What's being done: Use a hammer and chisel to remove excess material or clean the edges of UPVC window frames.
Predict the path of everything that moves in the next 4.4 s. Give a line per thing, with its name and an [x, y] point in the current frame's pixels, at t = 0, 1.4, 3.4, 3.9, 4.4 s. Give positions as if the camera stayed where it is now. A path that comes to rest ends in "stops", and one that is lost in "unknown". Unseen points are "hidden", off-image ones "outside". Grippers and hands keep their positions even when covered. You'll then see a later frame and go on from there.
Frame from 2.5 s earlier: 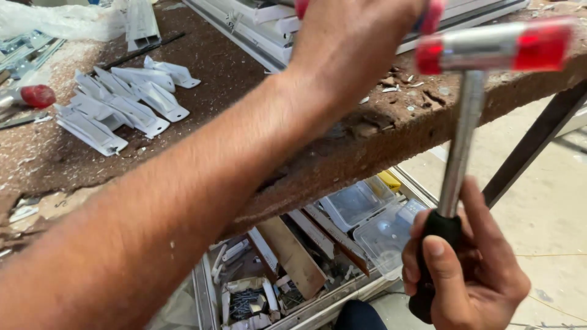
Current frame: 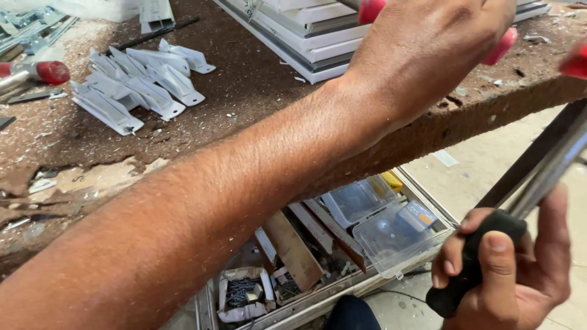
mallet hammer with red tips and black grip: [545, 176] hidden [479, 88] [366, 132] [355, 178]

